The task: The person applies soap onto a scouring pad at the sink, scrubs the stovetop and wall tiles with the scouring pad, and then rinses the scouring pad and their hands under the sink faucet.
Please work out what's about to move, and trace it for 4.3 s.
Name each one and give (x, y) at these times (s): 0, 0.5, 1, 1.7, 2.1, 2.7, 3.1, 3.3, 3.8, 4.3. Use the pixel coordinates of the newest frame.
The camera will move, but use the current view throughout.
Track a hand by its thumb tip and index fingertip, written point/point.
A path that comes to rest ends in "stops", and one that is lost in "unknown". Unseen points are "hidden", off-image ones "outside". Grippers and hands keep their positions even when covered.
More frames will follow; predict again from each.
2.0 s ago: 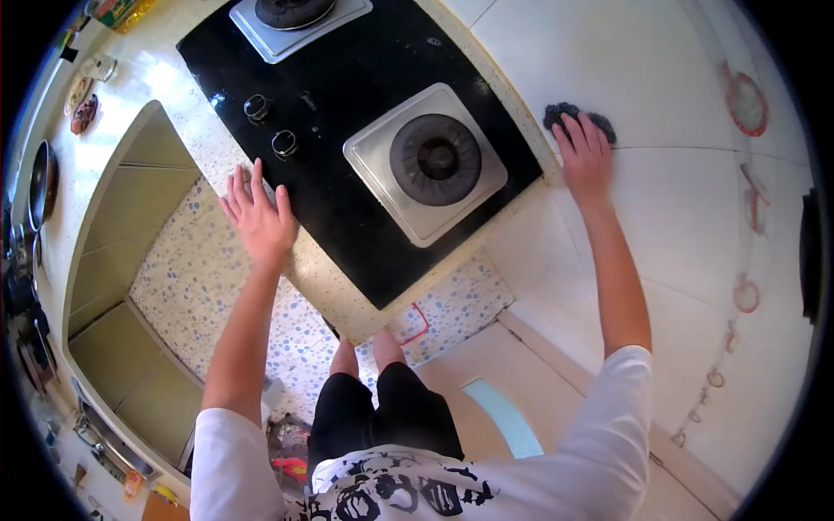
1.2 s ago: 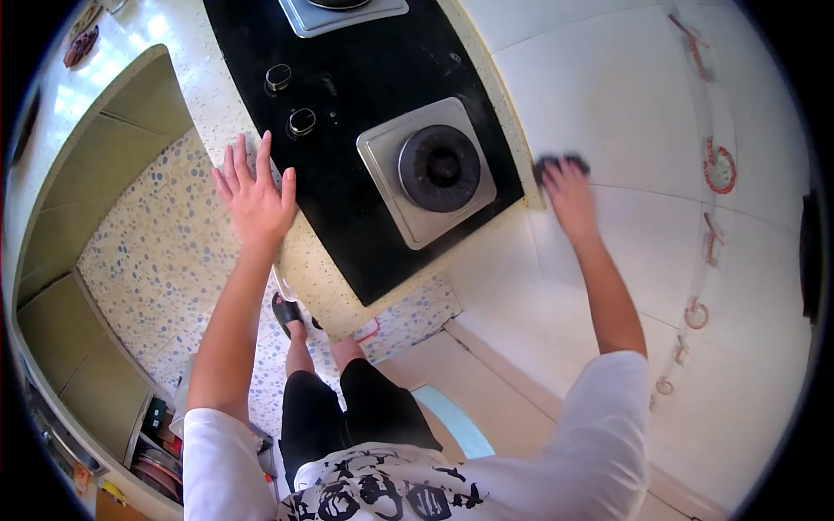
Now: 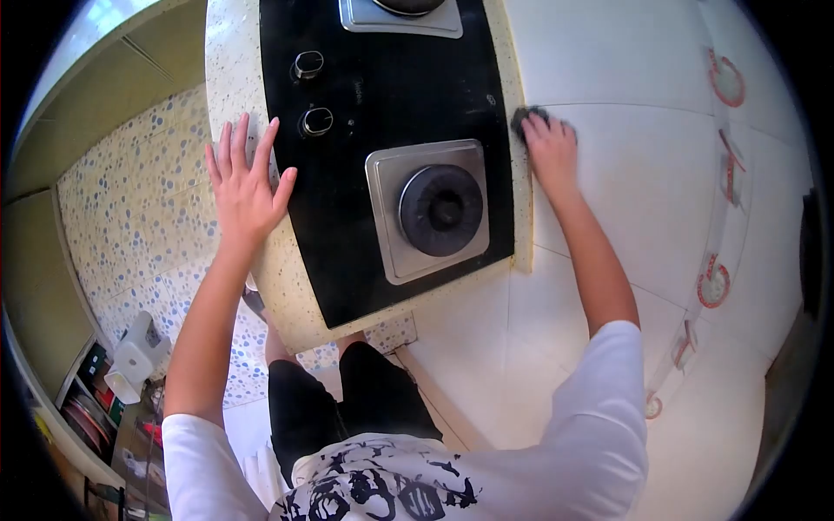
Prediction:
steel wool scouring pad: (534, 122) (535, 191) (536, 211) (580, 140) (616, 118) (683, 167) (630, 257) (714, 209) (750, 236) (692, 235)
left hand: (291, 165)/(275, 119) (290, 165)/(274, 120) (290, 166)/(274, 122) (291, 165)/(273, 120) (289, 165)/(273, 120) (313, 232)/(296, 189) (316, 241)/(293, 196) unknown
right hand: (531, 140)/(525, 125) (522, 206)/(519, 195) (525, 227)/(523, 216) (572, 163)/(566, 143) (614, 139)/(605, 112) (676, 188)/(678, 153) (623, 274)/(625, 250) (695, 233)/(705, 200) (728, 250)/(745, 222) (684, 259)/(691, 229)

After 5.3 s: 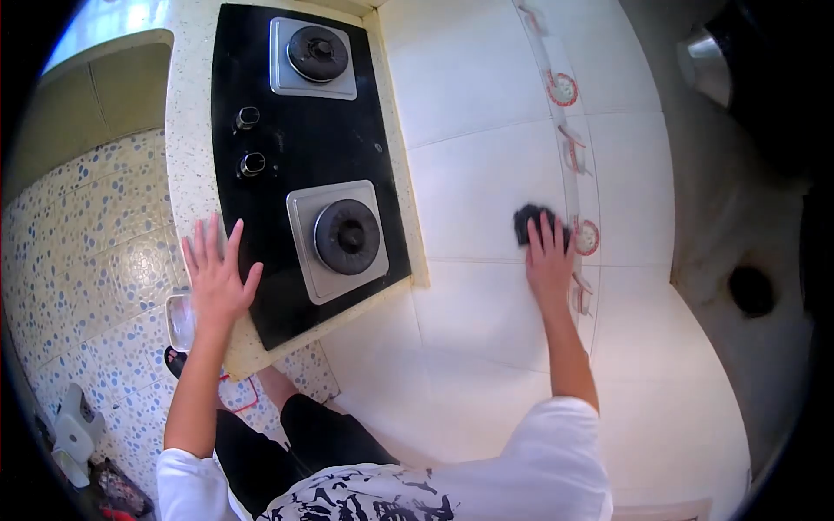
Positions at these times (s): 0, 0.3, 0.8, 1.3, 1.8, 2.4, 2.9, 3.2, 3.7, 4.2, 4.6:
steel wool scouring pad: (536, 224) (632, 210) (634, 229) (636, 119) (524, 156) (509, 110) (535, 77) (436, 107) (564, 43) (542, 42) (453, 37)
left hand: (253, 261)/(236, 218) (254, 260)/(237, 219) (254, 261)/(237, 219) (253, 261)/(234, 219) (253, 262)/(233, 220) (256, 259)/(235, 218) (257, 259)/(234, 218) (258, 259)/(232, 217) (226, 156)/(208, 121) (236, 141)/(215, 101) (234, 141)/(213, 102)
right hand: (534, 244)/(532, 222) (622, 230)/(634, 204) (632, 251)/(637, 225) (649, 140)/(643, 111) (534, 169)/(526, 151) (517, 126)/(512, 104) (541, 98)/(540, 73) (444, 116)/(437, 100) (565, 64)/(566, 39) (553, 58)/(552, 36) (467, 45)/(463, 26)

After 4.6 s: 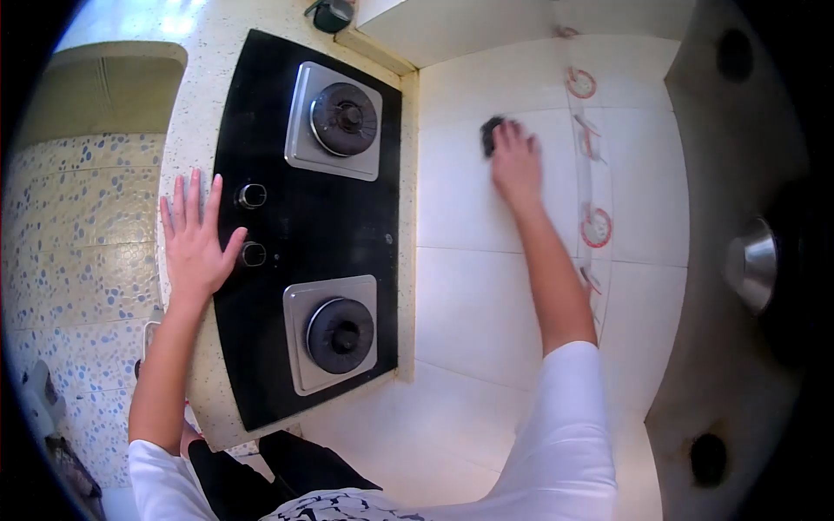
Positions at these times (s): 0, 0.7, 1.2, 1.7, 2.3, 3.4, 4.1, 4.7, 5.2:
steel wool scouring pad: (496, 135) (438, 136) (417, 288) (401, 369) (320, 404) (153, 405) (118, 469) hidden hidden
left hand: (234, 225)/(215, 174) (240, 221)/(221, 171) (242, 221)/(224, 175) (170, 328)/(149, 289) (157, 413)/(149, 385) (102, 455)/(94, 432) (117, 500)/(115, 480) unknown
right hand: (510, 149)/(510, 125) (440, 144)/(440, 129) (423, 303)/(421, 286) (405, 381)/(408, 366) (322, 422)/(327, 407) (166, 421)/(158, 404) (130, 475)/(109, 454) unknown

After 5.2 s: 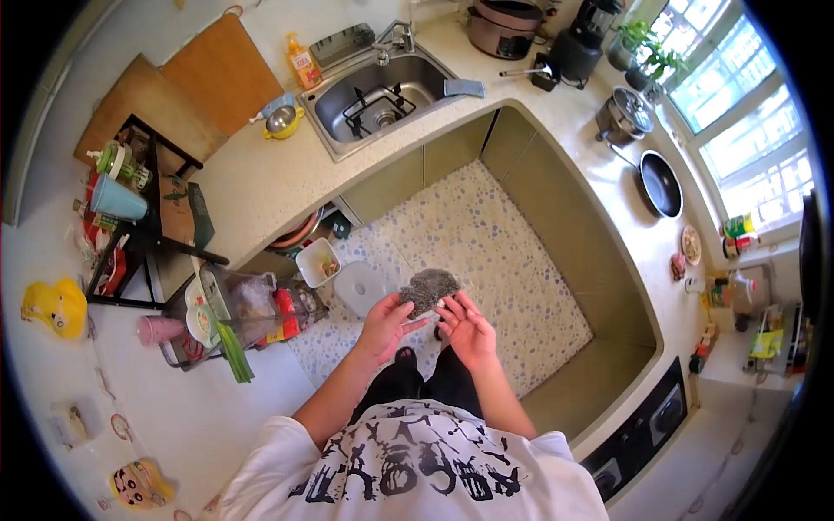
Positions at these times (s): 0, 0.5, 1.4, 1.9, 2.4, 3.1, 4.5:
steel wool scouring pad: (429, 290) (412, 160) (378, 89) (382, 82) (380, 78) (380, 87) (387, 82)
chrome faucet lever handle: (409, 33) (409, 33) (409, 33) (396, 38) stops
left hand: (406, 305)/(413, 295) (404, 174)/(403, 171) (374, 89)/(373, 94) (379, 81)/(377, 88) (377, 84)/(381, 86) (382, 88)/(389, 86) (373, 76)/(382, 79)
right hand: (470, 312)/(457, 290) (513, 185)/(508, 176) (409, 64)/(411, 57) (390, 48)/(395, 45) (394, 59)/(379, 65) (397, 75)/(388, 82) (390, 79)/(389, 82)

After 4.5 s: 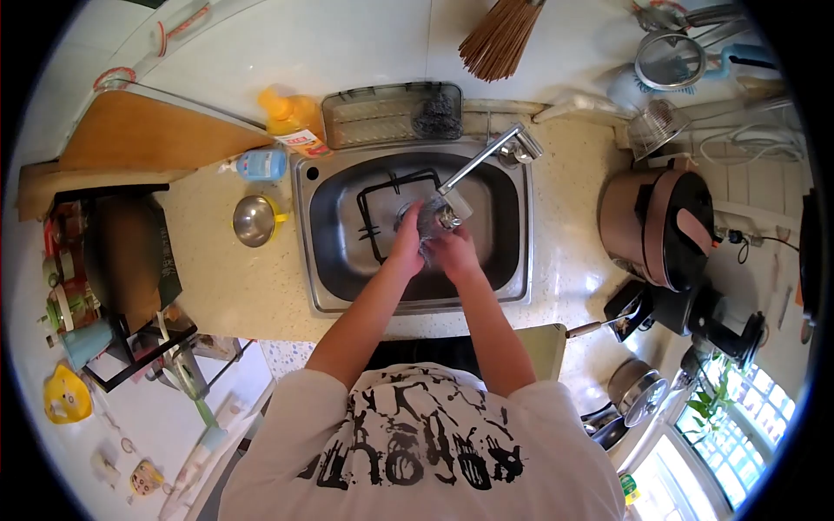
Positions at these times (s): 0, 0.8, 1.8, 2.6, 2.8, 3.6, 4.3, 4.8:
left hand: (417, 201)/(431, 200) (431, 209)/(428, 195) (422, 201)/(434, 196) (409, 191)/(425, 180) (406, 191)/(426, 182) (398, 191)/(439, 192) (422, 196)/(441, 196) (438, 210)/(435, 191)
right hand: (438, 224)/(439, 214) (457, 211)/(441, 202) (450, 205)/(443, 200) (446, 204)/(433, 195) (447, 203)/(435, 195) (436, 208)/(440, 196) (474, 198)/(458, 197) (470, 162)/(485, 129)

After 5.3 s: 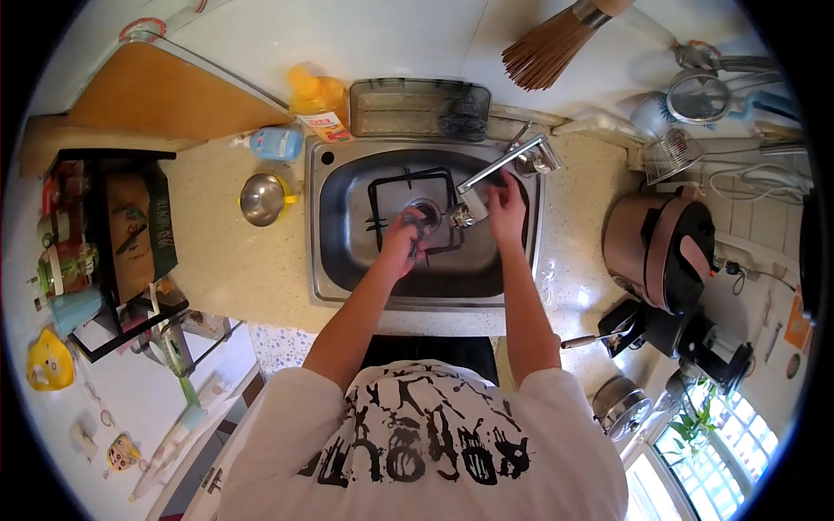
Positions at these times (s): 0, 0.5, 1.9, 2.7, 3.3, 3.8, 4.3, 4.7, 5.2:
steel wool scouring pad: (414, 234) hidden (451, 225) (447, 228) (427, 237) (408, 246) (410, 239) (413, 233) (388, 245)
left hand: (417, 226)/(420, 216) (377, 209)/(381, 229) (436, 190)/(454, 195) (436, 205)/(445, 201) (409, 213)/(414, 238) (396, 217)/(408, 238) (372, 235)/(409, 230) (337, 239)/(362, 237) (361, 225)/(384, 221)
right hand: (490, 190)/(502, 168) (449, 255)/(455, 237) (486, 223)/(502, 194) (495, 164)/(517, 127) (454, 259)/(462, 234) (413, 259)/(424, 235) (419, 214)/(420, 216) (419, 211)/(421, 221) (406, 219)/(393, 221)

